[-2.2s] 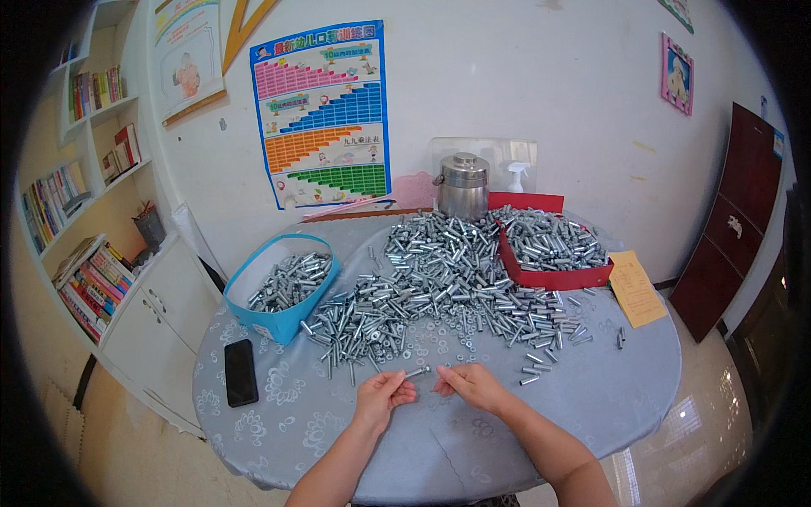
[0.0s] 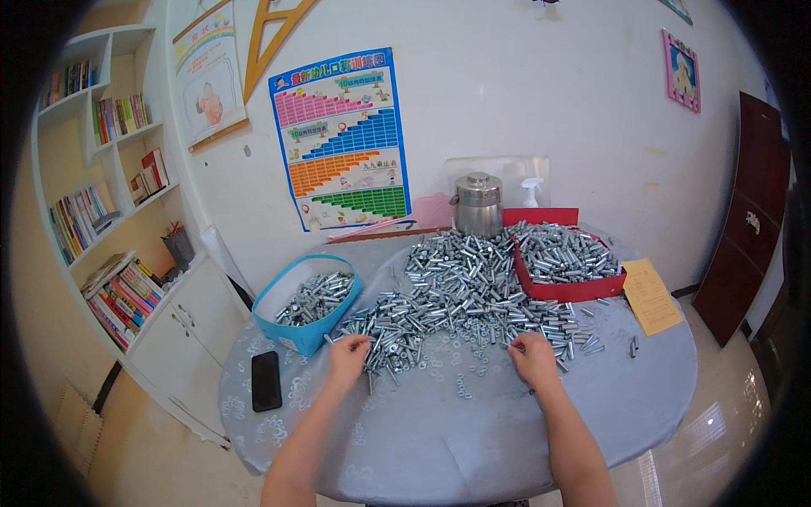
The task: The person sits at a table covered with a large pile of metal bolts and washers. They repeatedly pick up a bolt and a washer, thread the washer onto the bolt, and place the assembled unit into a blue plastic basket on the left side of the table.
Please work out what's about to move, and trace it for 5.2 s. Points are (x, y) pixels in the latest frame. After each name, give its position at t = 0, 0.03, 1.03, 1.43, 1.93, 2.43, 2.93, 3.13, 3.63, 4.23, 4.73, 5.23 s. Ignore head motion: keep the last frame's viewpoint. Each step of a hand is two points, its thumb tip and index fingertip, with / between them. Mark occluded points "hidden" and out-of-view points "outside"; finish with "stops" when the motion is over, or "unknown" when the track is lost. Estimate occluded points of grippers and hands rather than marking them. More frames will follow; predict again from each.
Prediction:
silver expansion bolt: hidden hidden (423, 374) (441, 389) (439, 392) (433, 382) (426, 375) (427, 376) (440, 385) (439, 383) (414, 368) (411, 368)
silver metal sleeve: hidden hidden (485, 349) (459, 365) (446, 375) (440, 383) hidden hidden hidden hidden hidden hidden
left hand: (364, 341)/(362, 332) (371, 347)/(369, 339) (421, 372)/(418, 358) (446, 397)/(441, 374) (435, 387)/(429, 367) (427, 383)/(427, 376) (417, 380)/(419, 377) (417, 381)/(419, 378) (427, 387)/(431, 386) (425, 386)/(430, 388) (403, 373)/(407, 375) (401, 372)/(406, 373)
right hand: (514, 350)/(518, 347) (514, 351)/(518, 347) (488, 357)/(487, 341) (460, 374)/(460, 355) (453, 377)/(449, 377) (451, 390)/(444, 386) (498, 369)/(505, 365) (496, 372)/(505, 367) (462, 379)/(462, 375) (454, 380)/(453, 375) (447, 356)/(449, 350) (443, 356)/(447, 353)

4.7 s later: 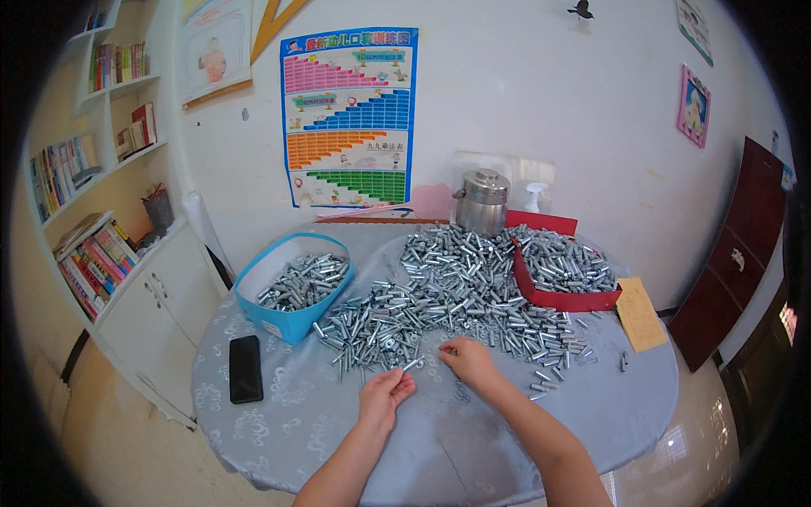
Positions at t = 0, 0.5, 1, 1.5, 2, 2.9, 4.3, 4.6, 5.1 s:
silver expansion bolt: (409, 366) (407, 366) (414, 368) (410, 367) (410, 369) (435, 378) (416, 367) stops
small metal nut: hidden hidden hidden hidden (433, 360) (447, 377) (425, 364) stops
left hand: (397, 371)/(401, 373) (396, 371)/(400, 372) (402, 374)/(405, 374) (396, 371)/(403, 371) (398, 369)/(404, 370) (420, 380)/(423, 378) (401, 370)/(403, 370) stops
right hand: (442, 356)/(444, 350) (437, 356)/(442, 352) (430, 355)/(430, 356) (430, 355)/(429, 352) (434, 362)/(438, 354) (449, 375)/(454, 379) (452, 390)/(432, 378) (515, 390)/(524, 367) (507, 382)/(513, 363)

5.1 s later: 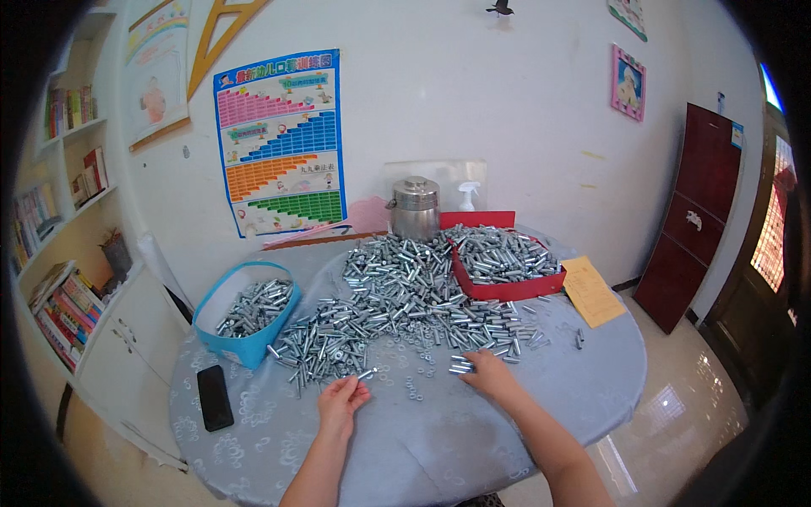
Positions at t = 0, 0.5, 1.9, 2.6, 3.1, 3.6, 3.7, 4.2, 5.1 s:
silver expansion bolt: hidden hidden (358, 378) (395, 396) (393, 399) (363, 384) (364, 385) (373, 390) (373, 383)
silver metal sleeve: hidden (436, 363) (428, 363) (416, 379) (401, 395) hidden hidden hidden hidden
left hand: (352, 379)/(354, 379) (300, 356)/(300, 356) (352, 383)/(352, 382) (383, 400)/(385, 400) (385, 398)/(392, 392) (353, 385)/(359, 384) (355, 386)/(361, 385) (362, 390)/(369, 390) (365, 390)/(369, 387)
right hand: (461, 377)/(465, 358) (440, 370)/(442, 363) (430, 372)/(430, 367) (416, 387)/(412, 379) (399, 404)/(397, 394) (397, 384)/(399, 377) (395, 386)/(398, 378) (393, 380)/(391, 377) (411, 362)/(409, 356)

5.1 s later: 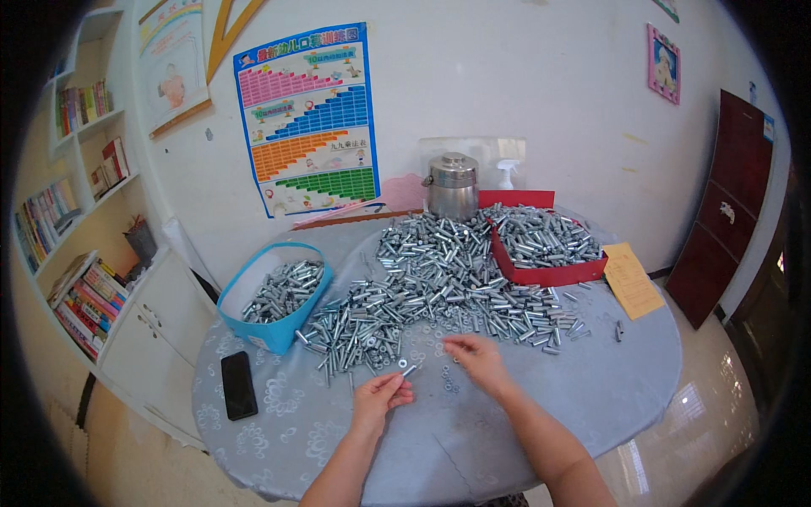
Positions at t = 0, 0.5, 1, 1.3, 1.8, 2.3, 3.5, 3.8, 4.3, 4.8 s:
small metal washer: hidden hidden hidden hidden hidden hidden (426, 389) (431, 379) (435, 367) (427, 371)
right hand: (449, 350)/(447, 344) (482, 351)/(482, 347) (432, 349)/(428, 332) (418, 358)/(415, 339) (465, 388)/(448, 377) (453, 385)/(449, 378) (433, 392)/(432, 386) (435, 383)/(437, 378) (439, 370)/(439, 365) (440, 369)/(436, 366)

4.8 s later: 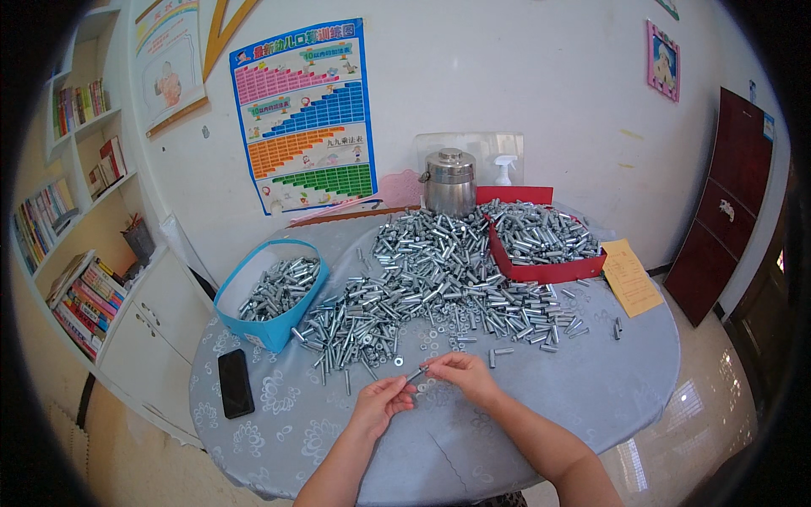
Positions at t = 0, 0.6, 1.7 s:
right hand: (436, 367)/(432, 364) (451, 372)/(448, 362) (441, 364)/(445, 376)

